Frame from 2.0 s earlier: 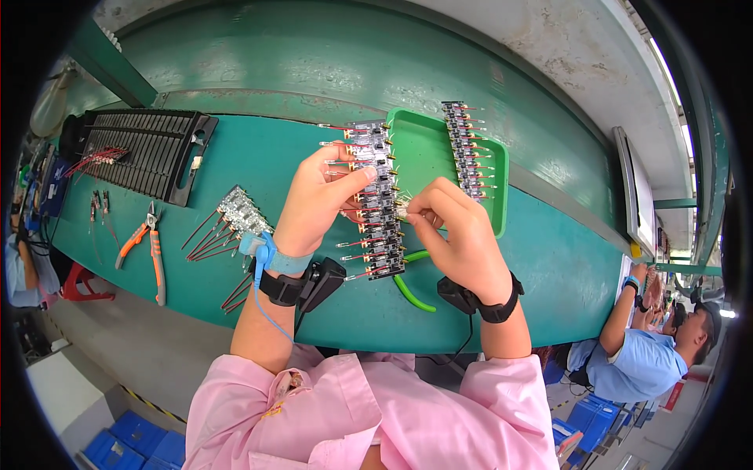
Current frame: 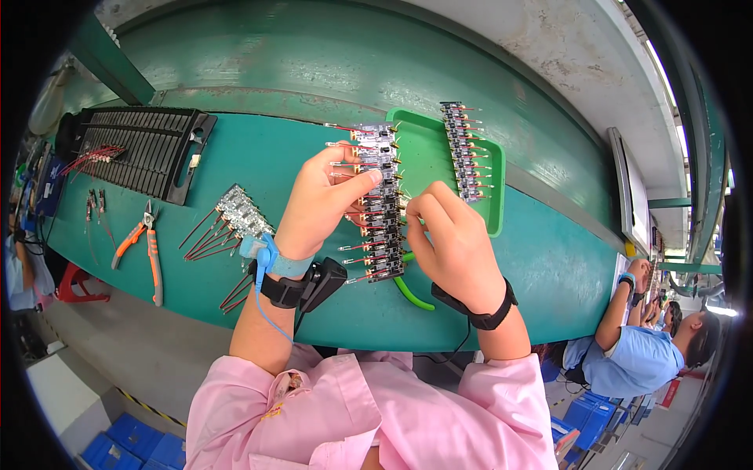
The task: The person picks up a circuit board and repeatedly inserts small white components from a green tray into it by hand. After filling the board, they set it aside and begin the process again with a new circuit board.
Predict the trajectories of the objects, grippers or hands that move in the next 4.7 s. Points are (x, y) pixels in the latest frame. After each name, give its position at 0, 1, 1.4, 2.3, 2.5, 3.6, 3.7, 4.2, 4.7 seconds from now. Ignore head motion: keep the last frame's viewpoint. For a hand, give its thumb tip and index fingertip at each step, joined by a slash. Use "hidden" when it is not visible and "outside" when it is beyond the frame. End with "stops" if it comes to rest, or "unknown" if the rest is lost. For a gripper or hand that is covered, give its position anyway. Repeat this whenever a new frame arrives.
right hand: (422, 219)/(421, 214) (419, 201)/(422, 194) (407, 205)/(409, 199) (419, 215)/(419, 210) (419, 229)/(418, 224) (417, 233)/(415, 226) (419, 230)/(417, 224) (419, 214)/(417, 206) (408, 206)/(405, 202)

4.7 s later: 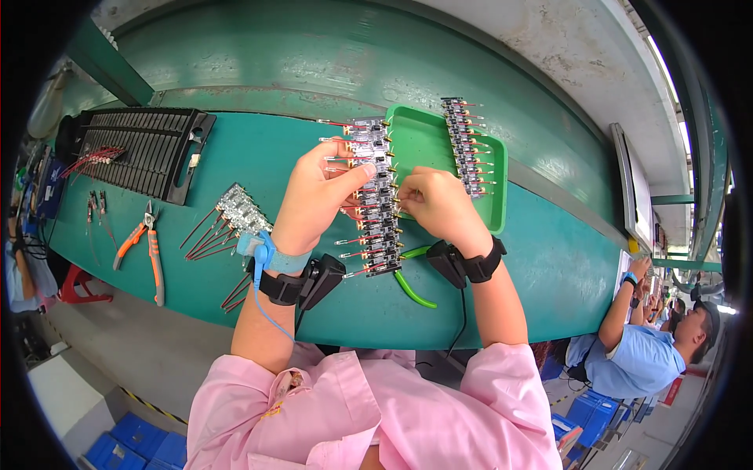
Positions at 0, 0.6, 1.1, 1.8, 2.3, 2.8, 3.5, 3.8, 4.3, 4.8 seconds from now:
right hand: (409, 203)/(406, 198) (424, 200)/(425, 198) (430, 236)/(429, 232) (428, 241)/(429, 237) (429, 244)/(429, 242) (428, 243)/(427, 242) (423, 232)/(423, 230) (423, 230)/(422, 228) (420, 228)/(420, 227) (417, 255)/(421, 249)

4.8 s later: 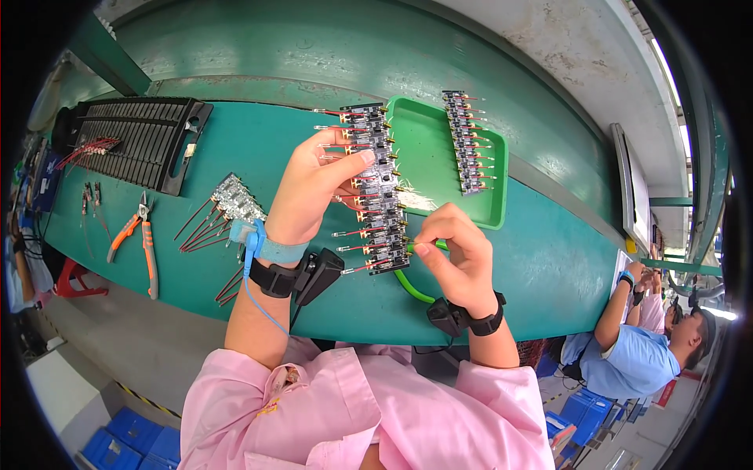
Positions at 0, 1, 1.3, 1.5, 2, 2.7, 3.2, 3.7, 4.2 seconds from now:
long circuit board strip with red wires: (378, 189) (378, 191) (378, 191) (379, 193) (376, 190) (372, 182) stops
right hand: (416, 249)/(421, 243) (413, 251)/(419, 245) (421, 243)/(426, 238) (422, 241)/(423, 236) (420, 232)/(420, 226) (416, 193)/(416, 189) (430, 194)/(429, 189) (429, 240)/(431, 236) (428, 245)/(428, 241)

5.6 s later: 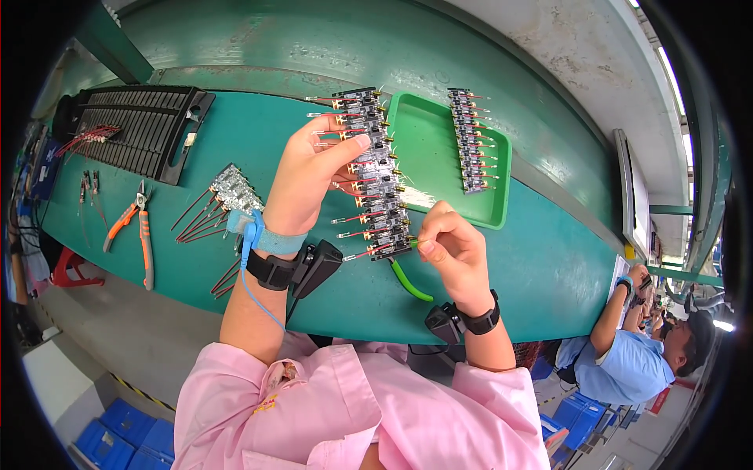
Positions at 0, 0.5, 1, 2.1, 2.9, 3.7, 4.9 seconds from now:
long circuit board strip with red wires: (374, 174) (375, 176) (371, 176) (379, 156) (544, 107) (570, 133) (570, 133)
long circuit board strip with red wires: (468, 140) (468, 140) (468, 140) (468, 140) (468, 140) (469, 143) (370, 182)
left hand: (365, 138)/(363, 129) (365, 138)/(364, 127) (367, 136)/(363, 127) (354, 127)/(354, 118) (340, 123)/(361, 127) (355, 134)/(363, 143) (360, 137)/(356, 116)
right hand: (419, 244)/(423, 242) (418, 246)/(421, 242) (418, 246)/(421, 244) (417, 234)/(412, 233) (534, 134)/(531, 135) (464, 93)/(452, 80) (408, 237)/(407, 231)

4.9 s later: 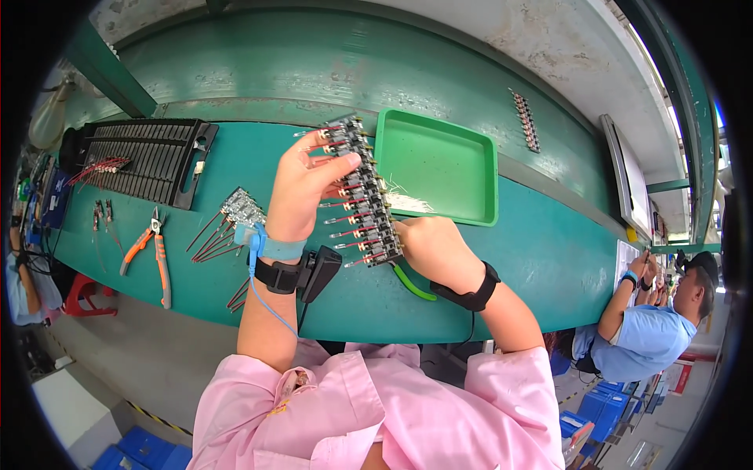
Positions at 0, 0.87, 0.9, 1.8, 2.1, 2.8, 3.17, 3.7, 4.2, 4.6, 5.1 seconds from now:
long circuit board strip with red wires: (364, 192) (357, 194) (356, 194) (347, 188) (346, 187) (359, 193) (359, 197) (370, 213) stops
small white wire component: hidden hidden hidden hidden hidden hidden (392, 195) (409, 174) stops
left hand: (352, 154)/(347, 136) (353, 160)/(349, 141) (352, 159)/(348, 140) (339, 149)/(334, 130) (339, 148)/(333, 130) (354, 159)/(349, 142) (355, 163)/(350, 143) (378, 185)/(374, 165) (383, 192)/(380, 173) stops
right hand: (407, 243)/(405, 237) (404, 240)/(408, 235) (405, 241)/(408, 236) (395, 249)/(404, 236) (404, 230)/(409, 221) (392, 198)/(395, 194) (398, 195)/(401, 194) (419, 175)/(421, 174) stops

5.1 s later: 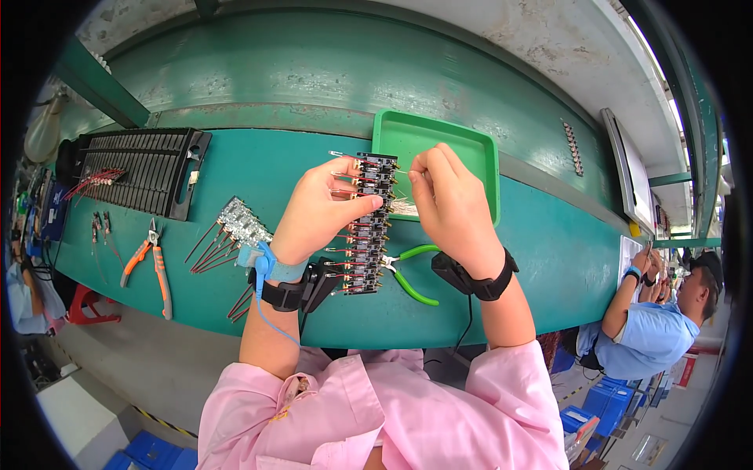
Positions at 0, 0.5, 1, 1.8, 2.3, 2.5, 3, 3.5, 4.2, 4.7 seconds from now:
long circuit board strip with red wires: (369, 224) (371, 225) (378, 235) (379, 232) (379, 233) (380, 233) (380, 234) (382, 238) (380, 232) (380, 231)
small white wire component: (405, 173) (406, 168) (413, 164) (407, 173) (405, 176) (405, 177) (408, 177) (410, 169) (404, 187) (404, 189)
right hand: (419, 174)/(422, 173) (418, 169)/(421, 168) (421, 160)/(421, 163) (409, 176)/(410, 175) (407, 179)/(410, 175) (407, 179)/(411, 177) (412, 174)/(415, 176) (416, 169)/(417, 169) (407, 195)/(411, 191) (405, 198)/(410, 193)

